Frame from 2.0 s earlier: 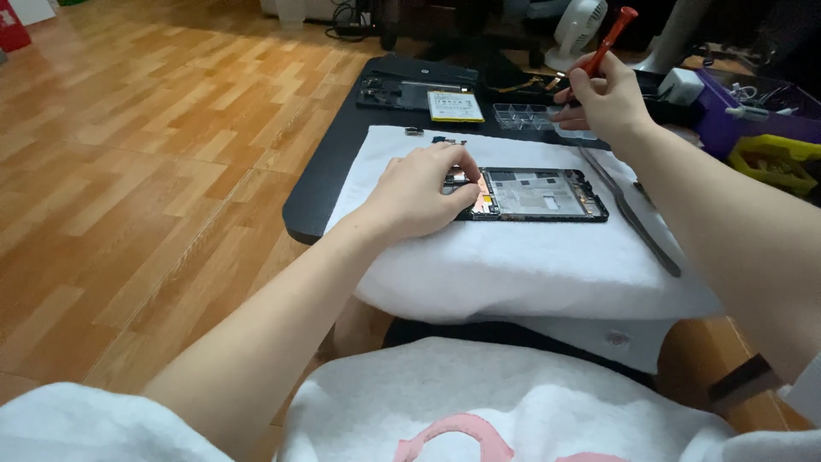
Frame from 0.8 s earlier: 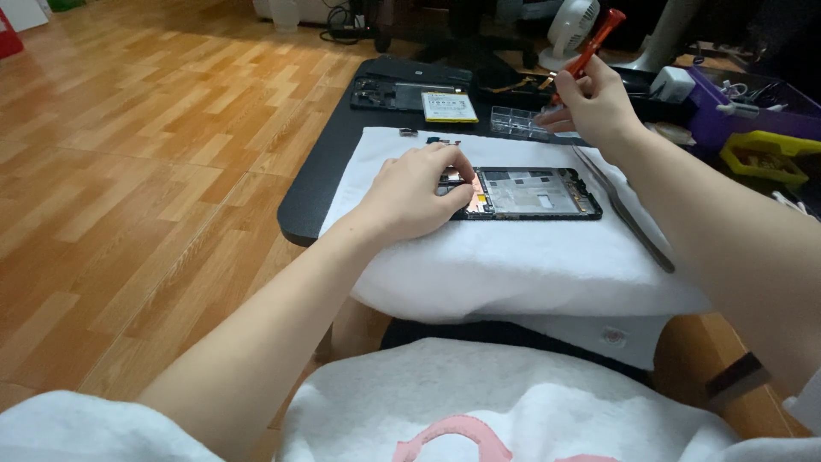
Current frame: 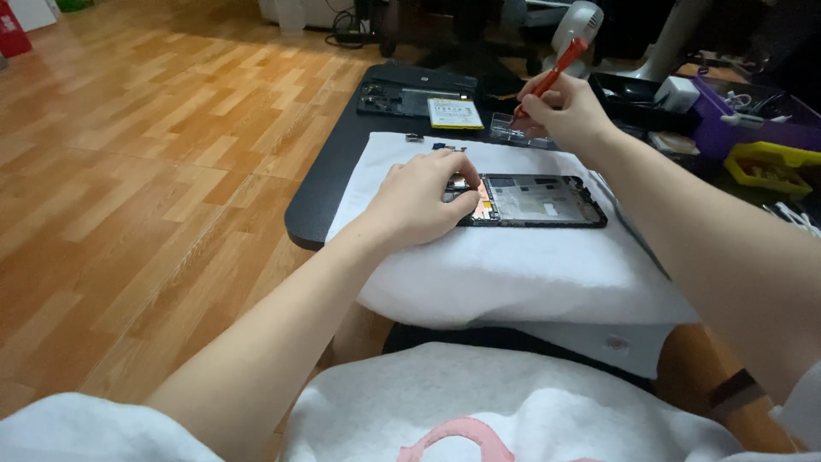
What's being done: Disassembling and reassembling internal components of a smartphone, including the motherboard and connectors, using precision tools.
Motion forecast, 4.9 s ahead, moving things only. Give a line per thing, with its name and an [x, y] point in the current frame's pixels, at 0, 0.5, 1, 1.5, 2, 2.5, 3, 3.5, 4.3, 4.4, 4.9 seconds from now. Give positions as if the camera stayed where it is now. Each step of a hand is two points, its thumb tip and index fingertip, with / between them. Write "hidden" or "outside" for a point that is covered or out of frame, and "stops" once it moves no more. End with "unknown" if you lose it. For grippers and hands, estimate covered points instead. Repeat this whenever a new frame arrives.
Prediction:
red precision screwdriver: [546, 82] [554, 86] [561, 81] [557, 77] [560, 74] [646, 88] [659, 109] [693, 105] [589, 164] [583, 155] [533, 176]
left hand: [477, 191]/[478, 189] [476, 191]/[478, 190] [475, 191]/[477, 190] [488, 138]/[483, 130] [500, 111]/[493, 132] [494, 118]/[491, 119] [533, 127]/[528, 125] [527, 107]/[525, 111] [466, 241]/[468, 149] [467, 241]/[472, 152] [466, 241]/[487, 144]
right hand: [525, 99]/[521, 94] [534, 100]/[528, 97] [539, 94]/[534, 91] [537, 81]/[532, 87] [539, 80]/[533, 76] [616, 89]/[613, 86] [627, 107]/[624, 107] [664, 97]/[663, 100] [558, 171]/[574, 203] [549, 164]/[567, 204] [503, 218]/[491, 154]

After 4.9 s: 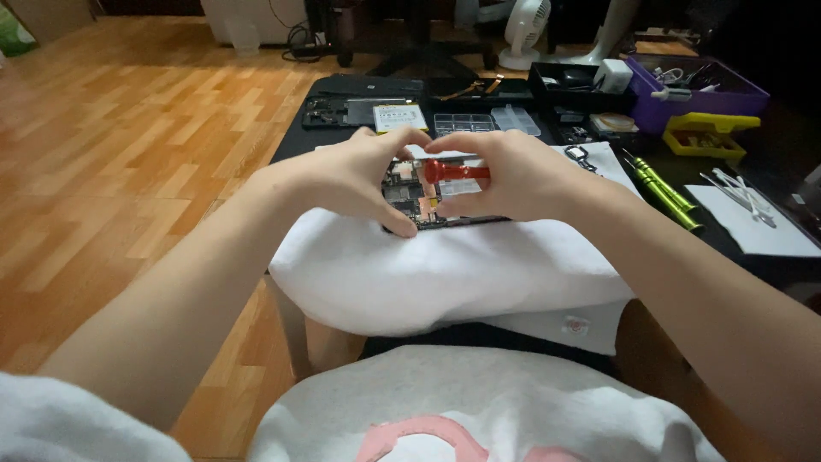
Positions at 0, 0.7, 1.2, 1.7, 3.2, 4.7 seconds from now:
red precision screwdriver: [475, 172] [452, 200] [431, 193] [428, 192] [424, 133] [634, 123]
opened smartphone frame: [459, 193] [448, 174] [433, 179] [429, 178] [453, 189] [454, 200]
motherboard with copper foil: [410, 190] [410, 190] [404, 177] [401, 176] [406, 185] [577, 157]
left hand: [413, 243]/[428, 145] [407, 236]/[390, 150] [410, 234]/[383, 156] [411, 238]/[382, 166] [410, 232]/[380, 139] [409, 235]/[397, 147]
right hand: [450, 216]/[434, 154] [434, 229]/[417, 140] [419, 233]/[407, 146] [418, 231]/[406, 147] [392, 155]/[414, 159] [614, 151]/[613, 159]

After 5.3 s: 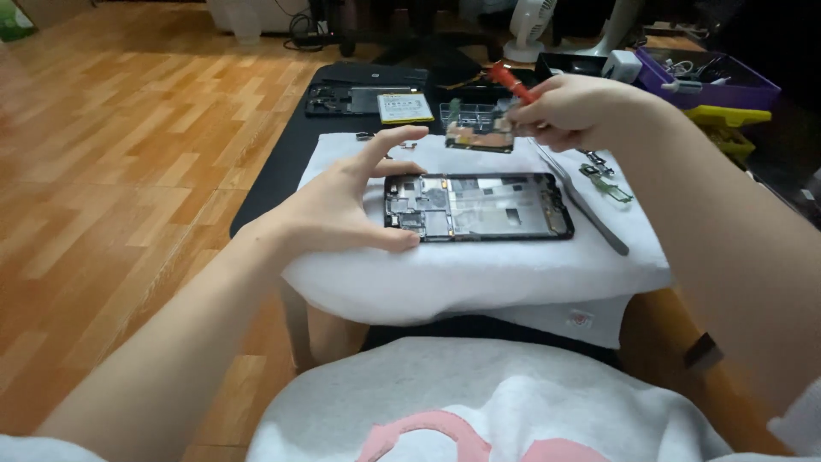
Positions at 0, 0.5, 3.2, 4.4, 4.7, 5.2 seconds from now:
red precision screwdriver: [523, 92] [605, 109] [689, 187] stops
motherboard with copper foil: [480, 130] [457, 156] stops
white cotton swab: hidden hidden [771, 150] [420, 169] [422, 176] [422, 177]
left hand: [411, 238]/[426, 134] [416, 247]/[432, 185] [456, 243]/[455, 170] [409, 248]/[397, 136] stops
right hand: [511, 119]/[513, 129] [611, 115]/[601, 114] [761, 137]/[777, 147] [427, 168]/[416, 164] [421, 178]/[413, 175] [424, 180]/[415, 183]

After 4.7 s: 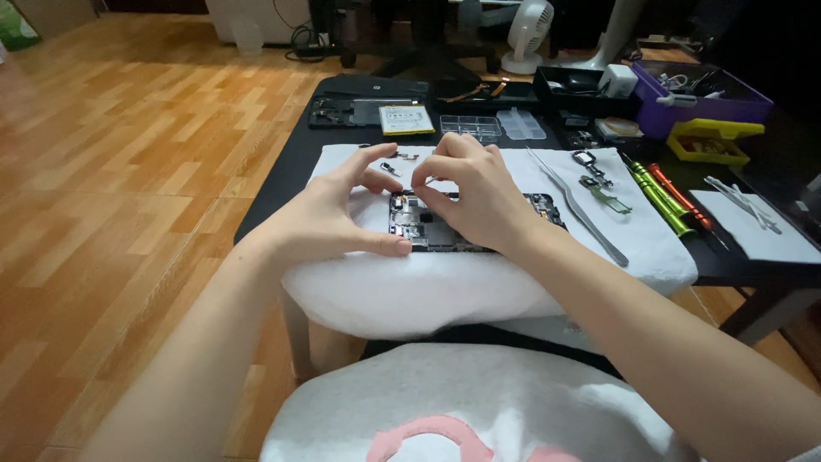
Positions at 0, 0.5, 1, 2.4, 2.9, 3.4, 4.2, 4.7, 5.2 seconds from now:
white cotton swab: [421, 186] [421, 187] [421, 187] [423, 199] [435, 165] [428, 161] [438, 178] [431, 194] [431, 192]
left hand: [408, 258]/[395, 146] [408, 261]/[395, 146] [408, 259]/[392, 145] [407, 260]/[390, 140] [410, 257]/[392, 140] [424, 165]/[429, 171] [411, 197]/[410, 170] [422, 247]/[399, 192] [423, 245]/[400, 192]
right hand: [420, 188]/[413, 185] [423, 190]/[414, 193] [420, 190]/[414, 194] [421, 201]/[417, 202] [432, 173]/[425, 168] [432, 149]/[430, 130] [441, 182]/[429, 181] [436, 192]/[422, 193] [435, 193]/[428, 197]

